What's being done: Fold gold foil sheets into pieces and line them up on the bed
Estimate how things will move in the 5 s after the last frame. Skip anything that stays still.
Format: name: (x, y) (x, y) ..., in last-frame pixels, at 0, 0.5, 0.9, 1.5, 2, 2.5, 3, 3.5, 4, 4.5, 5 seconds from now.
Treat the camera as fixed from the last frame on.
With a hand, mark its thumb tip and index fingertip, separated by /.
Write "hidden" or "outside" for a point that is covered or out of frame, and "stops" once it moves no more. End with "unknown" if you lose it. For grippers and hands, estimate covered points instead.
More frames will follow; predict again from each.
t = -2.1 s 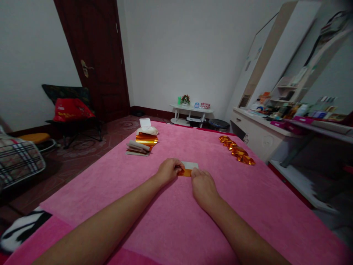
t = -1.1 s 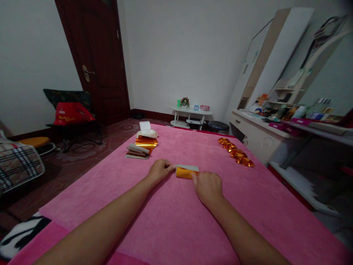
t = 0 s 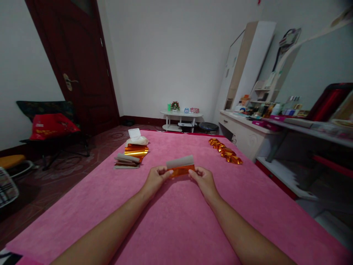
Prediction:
gold foil sheet with grey backing: (181, 167) (181, 168) (180, 170) (182, 177) (181, 176) (179, 176) (179, 177) (179, 176) (179, 176) (179, 173) (180, 178)
left hand: (175, 171)/(174, 175) (177, 172)/(175, 174) (172, 170)/(170, 178) (172, 176)/(175, 173) (174, 184)/(177, 182) (184, 190)/(188, 177) (171, 191)/(174, 178) (169, 192)/(174, 178) (210, 199)/(200, 178) (180, 201)/(181, 179) (173, 192)/(170, 176)
right hand: (190, 170)/(190, 175) (193, 167)/(191, 173) (192, 170)/(190, 174) (192, 176)/(192, 172) (178, 187)/(172, 168) (186, 193)/(188, 176) (183, 192)/(188, 176) (177, 199)/(183, 178) (187, 194)/(184, 179) (171, 188)/(174, 173) (193, 176)/(194, 173)

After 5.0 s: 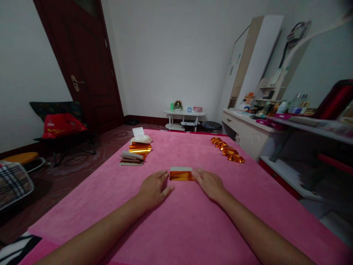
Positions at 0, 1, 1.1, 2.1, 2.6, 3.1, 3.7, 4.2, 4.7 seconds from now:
gold foil sheet with grey backing: (181, 174) (184, 174) (185, 173) (184, 173) (184, 175) (184, 173) (180, 182) stops
left hand: (175, 187)/(172, 172) (184, 182)/(182, 164) (183, 180)/(183, 169) (182, 173)/(178, 158) (179, 174)/(178, 172) (177, 171)/(178, 172) (174, 173)/(179, 164) (175, 187)/(183, 189) (181, 193)/(183, 193)
right hand: (194, 173)/(195, 171) (195, 169)/(192, 165) (197, 166)/(193, 164) (193, 171)/(193, 161) (196, 173)/(193, 173) (199, 172)/(195, 174) (189, 181)/(184, 175) (193, 187)/(186, 191) (194, 189)/(185, 189)

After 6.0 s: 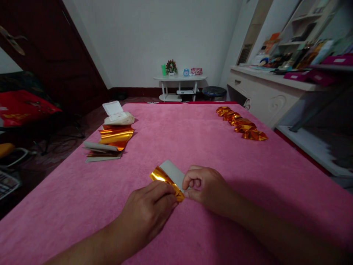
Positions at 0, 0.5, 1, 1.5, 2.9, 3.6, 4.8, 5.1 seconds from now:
left hand: (173, 203)/(181, 199) (171, 195)/(175, 201) (171, 192)/(171, 200) (172, 190)/(170, 196) (175, 191)/(169, 195) stops
right hand: (189, 191)/(185, 190) (193, 192)/(184, 195) (191, 196)/(186, 198) (191, 195)/(187, 199) (188, 196)/(189, 203) (194, 198)/(191, 202) (193, 206)/(185, 209) (192, 210)/(185, 210)

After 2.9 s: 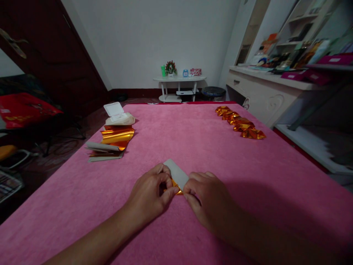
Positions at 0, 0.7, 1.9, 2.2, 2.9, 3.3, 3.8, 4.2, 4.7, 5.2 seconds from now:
gold foil sheet with grey backing: (175, 177) (176, 178) (176, 178) (175, 179) (175, 179) (173, 180) (176, 179) (192, 193) (190, 197) (189, 195)
left hand: (175, 188)/(170, 193) (176, 189)/(169, 195) (177, 188)/(170, 193) (176, 187)/(170, 192) (167, 187)/(169, 188) (167, 191)/(179, 196) (175, 197)/(182, 196) (177, 222)/(188, 210) (167, 218)/(188, 217) (163, 221)/(188, 221)
right hand: (188, 193)/(189, 200) (194, 195)/(192, 199) (194, 203)/(186, 205) (192, 206)/(186, 207) (193, 208)/(184, 206) (189, 178)/(183, 174) (177, 166)/(180, 167) (206, 185)/(205, 168) (199, 222)/(184, 216) (194, 208)/(192, 218)

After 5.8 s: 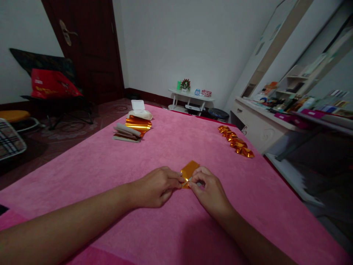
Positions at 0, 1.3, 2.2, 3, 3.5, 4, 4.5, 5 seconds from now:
left hand: (173, 190)/(189, 191) (178, 194)/(192, 189) (179, 195)/(191, 191) (180, 195)/(192, 190) (174, 192)/(189, 193) (172, 190)/(190, 194) (170, 183)/(189, 186) (176, 188)/(190, 189)
right hand: (192, 182)/(193, 187) (193, 180)/(194, 187) (192, 187)/(188, 181) (196, 189)/(192, 190) (194, 194)/(188, 194) (193, 194)/(184, 188) (193, 193)/(185, 188) (192, 194)/(186, 192)

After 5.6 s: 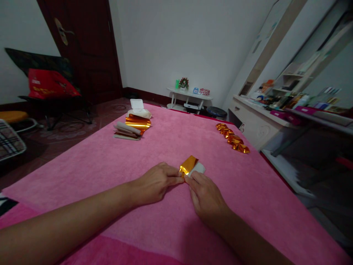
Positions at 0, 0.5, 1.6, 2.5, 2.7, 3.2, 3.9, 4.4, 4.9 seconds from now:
gold foil sheet with grey backing: (191, 169) (191, 169) (191, 170) (197, 177) (199, 185) (196, 193) (186, 184) (186, 181) (188, 181)
left hand: (177, 185)/(190, 182) (179, 186)/(186, 184) (181, 184)/(187, 183) (191, 184)/(185, 182) (191, 179)/(187, 180) (192, 180)/(185, 179) (190, 175)/(190, 170) (192, 172)/(189, 159) (186, 190)/(190, 193)
right hand: (191, 186)/(185, 186) (191, 185)/(182, 177) (199, 193)/(188, 183) (198, 167)/(198, 167) (208, 178)/(207, 179) (209, 191)/(209, 193) (195, 198)/(190, 192) (204, 197)/(192, 187) (202, 197)/(189, 179)

